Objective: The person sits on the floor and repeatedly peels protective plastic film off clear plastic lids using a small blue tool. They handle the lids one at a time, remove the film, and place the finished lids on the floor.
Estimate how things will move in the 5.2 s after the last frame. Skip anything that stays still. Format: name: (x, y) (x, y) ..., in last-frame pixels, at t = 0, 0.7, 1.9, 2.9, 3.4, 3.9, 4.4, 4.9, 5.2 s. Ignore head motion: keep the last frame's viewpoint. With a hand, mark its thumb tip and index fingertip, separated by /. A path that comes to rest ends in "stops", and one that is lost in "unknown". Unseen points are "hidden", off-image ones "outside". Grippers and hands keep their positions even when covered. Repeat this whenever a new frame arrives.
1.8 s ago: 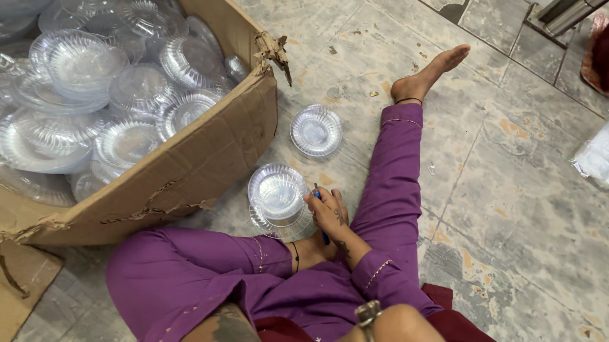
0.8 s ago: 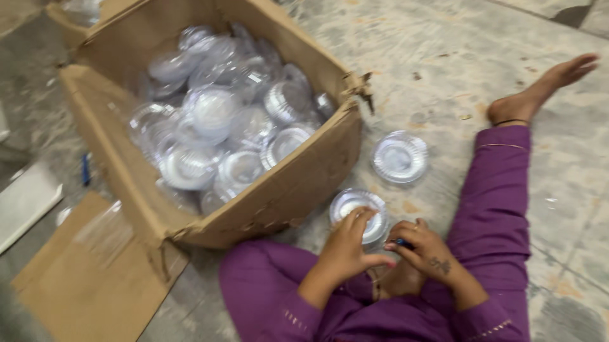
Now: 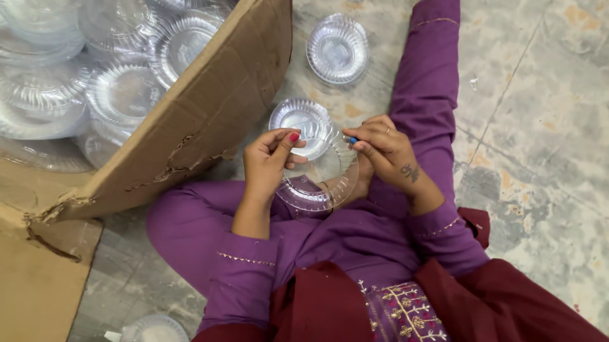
small blue cutter tool: (353, 141) (371, 86) (487, 145) (491, 115) (506, 145) (504, 188) (520, 183) (509, 180) (503, 168)
clear fluted plastic lid: (317, 171) (359, 134) (440, 177) (442, 155) (429, 167) (428, 196) (441, 188) (447, 185) (452, 172)
left hand: (294, 135)/(298, 132) (361, 92)/(362, 90) (467, 150)/(462, 148) (466, 128)/(463, 126) (454, 150)/(449, 146) (457, 188)/(454, 182) (470, 180)/(466, 176) (471, 188)/(471, 184) (479, 179)/(472, 170)
right hand: (356, 145)/(348, 129) (375, 85)/(366, 83) (492, 145)/(478, 146) (493, 112)/(483, 114) (476, 147)/(481, 136) (470, 190)/(475, 182) (487, 180)/(492, 172) (481, 174)/(483, 170) (503, 160)/(491, 156)

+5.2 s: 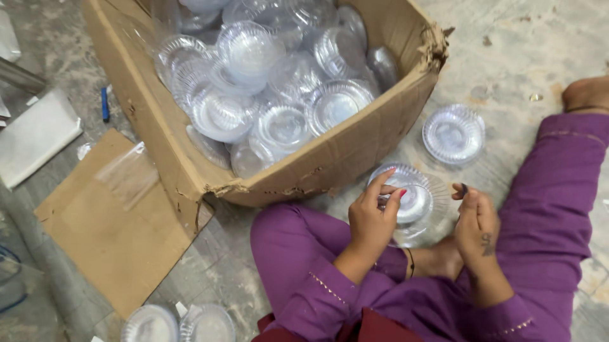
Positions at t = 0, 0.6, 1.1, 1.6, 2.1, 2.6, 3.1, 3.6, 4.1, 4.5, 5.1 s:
small blue cutter tool: (466, 204) (495, 214) (510, 191) (517, 176) (454, 152) (426, 148) (413, 141) (412, 133) (411, 126) stops
clear fluted plastic lid: (422, 211) (456, 208) (488, 132) (436, 105) stops
clear fluted plastic lid: (401, 193) (401, 193) (401, 193) (401, 193) (432, 161) (399, 149) (379, 139) (375, 132) (373, 123) (372, 119) (376, 111)
stack of clear plastic lids: (401, 194) (401, 194) (401, 194) (401, 194) (432, 164) (399, 152) (379, 142) (375, 135) (373, 126) (373, 122) (376, 114)
left hand: (401, 192)/(394, 176) (416, 189)/(410, 186) (425, 221)/(393, 169) (407, 205)/(400, 160) (417, 185)/(381, 139) (385, 160)/(363, 134) (378, 155)/(354, 128) (362, 142)/(354, 129) (357, 130)/(352, 129) (360, 135)/(354, 134) (365, 133)/(354, 120)
right hand: (465, 191)/(454, 184) (479, 179)/(474, 176) (500, 148)/(523, 133) (490, 140)/(494, 138) (429, 141)/(441, 138) (400, 150)/(419, 149) (383, 142)/(405, 134) (383, 132)/(401, 126) (387, 123)/(402, 119) (388, 122)/(400, 107) (384, 121)/(400, 114)

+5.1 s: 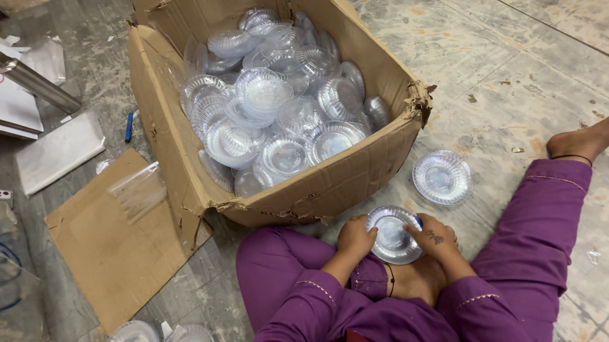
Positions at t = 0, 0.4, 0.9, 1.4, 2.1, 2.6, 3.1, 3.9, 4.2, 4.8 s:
small blue cutter tool: (420, 223) (417, 221) (418, 221) (420, 211) (396, 215) (398, 225) (388, 227) (387, 227) (385, 227) (391, 220)
clear fluted plastic lid: (395, 234) (389, 233) (393, 235) (394, 232) (377, 230) (370, 226) (364, 226) (363, 225) (363, 224) (364, 220)
stack of clear plastic lids: (395, 236) (390, 235) (393, 237) (394, 235) (382, 234) (377, 230) stops
left hand: (378, 227)/(367, 211) (374, 222)/(365, 206) (377, 223)/(369, 207) (379, 219)/(372, 200) (368, 210)/(371, 200) (359, 205)/(362, 200) (355, 209)/(356, 200) (358, 216)/(355, 199) (358, 217)/(354, 198) (355, 200)/(349, 199)
right hand: (397, 221)/(411, 212) (394, 217)/(408, 218) (397, 216)/(409, 222) (400, 205)/(410, 206) (381, 214)/(384, 205) (377, 228)/(387, 228) (363, 235)/(378, 229) (362, 237)/(377, 227) (359, 238)/(374, 224) (363, 226)/(377, 204)

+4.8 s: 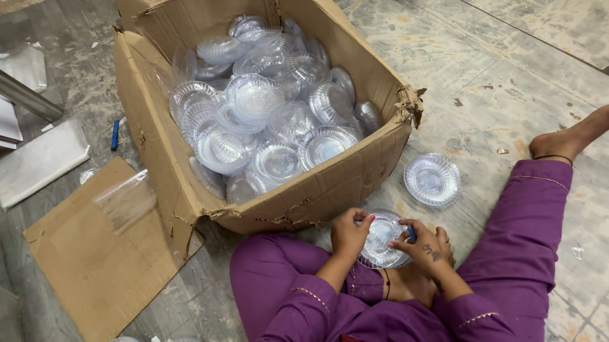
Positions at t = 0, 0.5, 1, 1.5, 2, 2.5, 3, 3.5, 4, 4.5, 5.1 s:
small blue cutter tool: (412, 237) (414, 249) (423, 247) (409, 243) (428, 242) (407, 224) (392, 226) (397, 233) (406, 231) (419, 233) (414, 231)
clear fluted plastic lid: (383, 237) (382, 227) (389, 226) (379, 222) (381, 227) (380, 235) (359, 216) (364, 223) (374, 215) (399, 203) (395, 202)
left hand: (373, 217)/(366, 215) (362, 208)/(357, 208) (370, 207)/(367, 206) (361, 208)/(357, 205) (354, 212)/(356, 197) (357, 213)/(364, 200) (334, 205)/(337, 188) (352, 205)/(345, 192) (364, 213)/(347, 190) (379, 235)/(364, 198) (379, 239)/(362, 197)
right hand: (383, 245)/(396, 220) (378, 241)/(390, 216) (398, 222)/(401, 223) (390, 218)/(394, 209) (419, 203)/(417, 208) (386, 213)/(387, 198) (375, 221)/(387, 201) (380, 216)/(383, 196) (396, 208)/(400, 196) (419, 204)/(426, 194) (412, 203)/(421, 193)

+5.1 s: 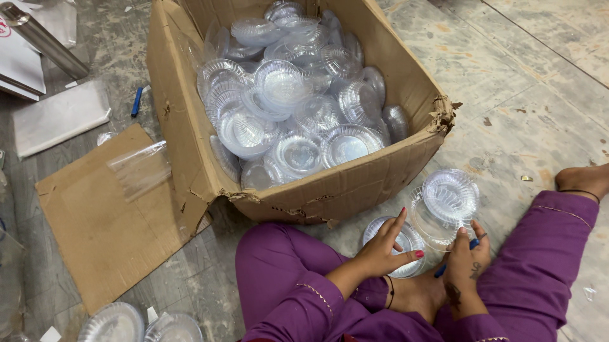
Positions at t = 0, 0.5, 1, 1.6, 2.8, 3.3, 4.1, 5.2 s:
small blue cutter tool: (459, 255) (465, 258) (467, 252) (468, 259) (489, 262) (493, 263) (491, 262) (473, 273)
clear fluted plastic lid: (440, 219) (435, 224) (426, 263) (429, 276) (447, 278) (455, 284) (456, 286) (447, 303)
left hand: (421, 258)/(402, 208) (419, 250)/(399, 204) (415, 241)/(419, 225) (421, 250)/(429, 245) (441, 270)/(435, 253) (449, 275)/(441, 259) (451, 278)/(442, 260) (449, 264)/(459, 269)
right hand: (462, 223)/(472, 213) (461, 227)/(469, 215) (443, 240)/(437, 224) (444, 250)/(438, 233) (460, 250)/(454, 236) (465, 251)/(457, 242) (467, 253)/(461, 244) (455, 269)/(445, 257)

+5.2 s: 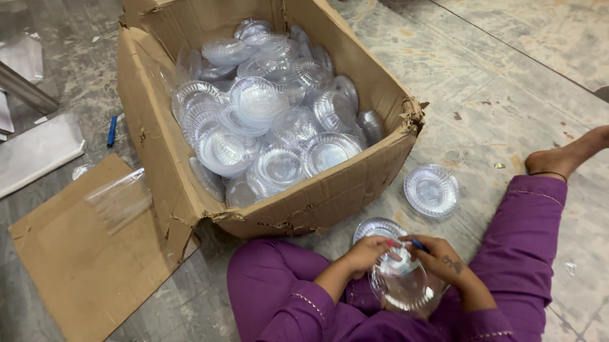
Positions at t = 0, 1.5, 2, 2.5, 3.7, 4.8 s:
small blue cutter tool: (419, 246) hidden (407, 221) (391, 230) (382, 242) (379, 237)
clear fluted plastic lid: (402, 277) (378, 238) (367, 226) (357, 225) (404, 195) (404, 195)
stack of clear plastic lids: (381, 245) (381, 245) (381, 245) (381, 245) (381, 245) (354, 247)
left hand: (397, 240)/(408, 245) (364, 227)/(370, 219) (349, 215)/(353, 209) (339, 216)/(347, 214) (334, 241)/(328, 236) (346, 230)/(343, 229)
right hand: (402, 245)/(395, 236) (386, 234)/(380, 216) (407, 229)/(408, 210) (394, 238)/(389, 224) (367, 242)/(381, 234) (363, 241)/(376, 226)

